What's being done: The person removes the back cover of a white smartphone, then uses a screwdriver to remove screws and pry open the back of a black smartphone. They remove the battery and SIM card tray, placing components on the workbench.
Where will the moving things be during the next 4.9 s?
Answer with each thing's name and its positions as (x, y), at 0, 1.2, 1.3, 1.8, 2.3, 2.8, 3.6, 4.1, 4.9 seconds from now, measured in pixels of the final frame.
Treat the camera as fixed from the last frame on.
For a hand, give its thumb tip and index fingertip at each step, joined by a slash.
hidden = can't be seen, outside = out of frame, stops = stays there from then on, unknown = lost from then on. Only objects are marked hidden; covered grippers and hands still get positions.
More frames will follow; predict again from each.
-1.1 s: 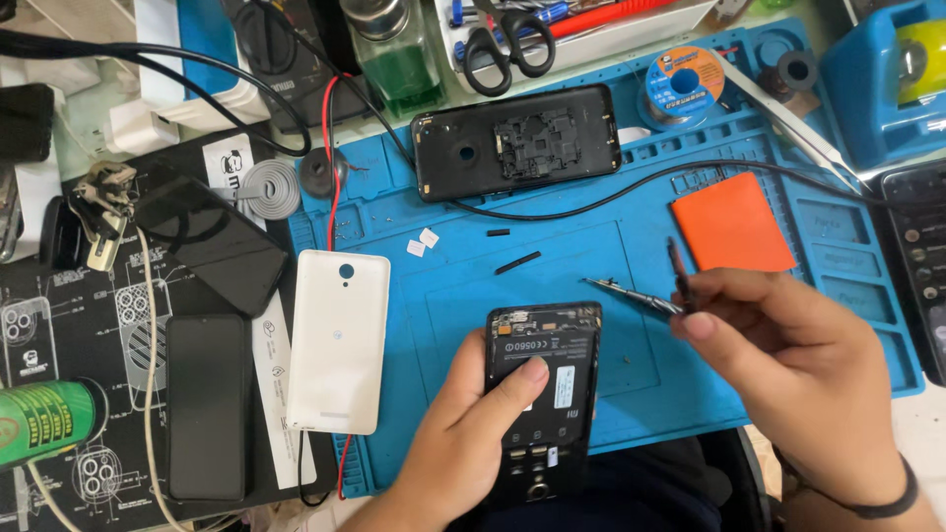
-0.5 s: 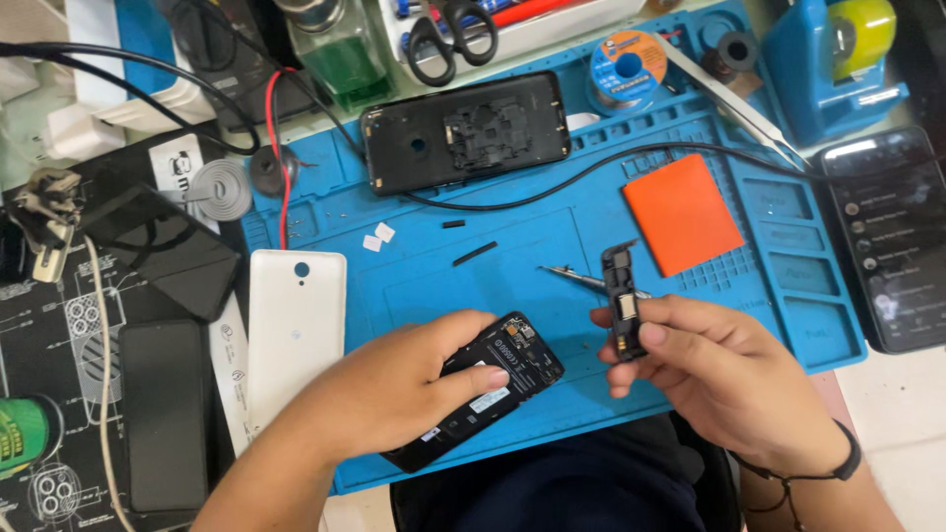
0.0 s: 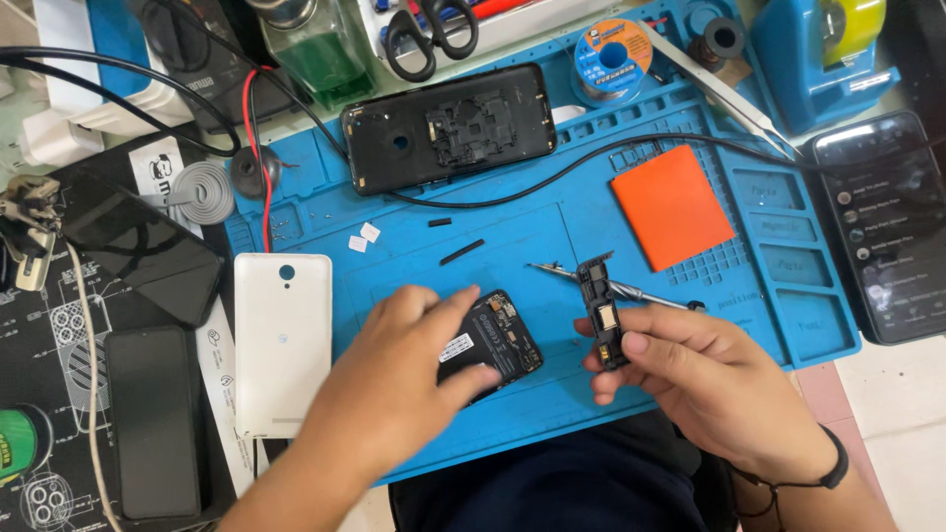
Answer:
black smartphone with open back: (461, 362) (436, 363) stops
black phone speaker module: (603, 312) (636, 342) (636, 342) (636, 342) (636, 342) (636, 342) (631, 339) (628, 341) (622, 333)
silver precision screwdriver: (619, 288) (619, 288) (613, 287) (620, 332) (616, 386) (663, 298) (623, 275) stops
left hand: (489, 383)/(473, 288) outside/(524, 500) outside/(526, 514) (507, 415)/(487, 375) (535, 415)/(527, 391) (522, 444)/(489, 408) (553, 520)/(518, 475) (555, 528)/(520, 482) (549, 516)/(519, 473)
right hand: (640, 341)/(593, 329) (676, 330)/(684, 305) (663, 317)/(667, 288) (643, 343)/(642, 316) (638, 395)/(635, 368) (674, 318)/(680, 291) (647, 368)/(654, 331) (644, 369)/(656, 332) (628, 354)/(655, 321)

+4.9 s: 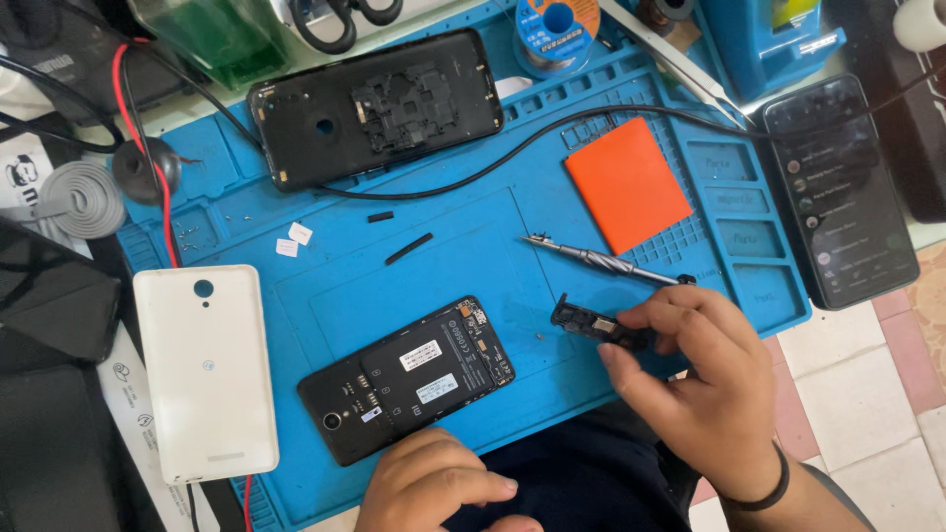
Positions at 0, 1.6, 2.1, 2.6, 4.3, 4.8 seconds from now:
black phone speaker module: (599, 325) (561, 312) stops
spare black speaker module: hidden hidden hidden (552, 23) outside hidden
right hand: (606, 347)/(633, 310) (458, 4)/outside unknown

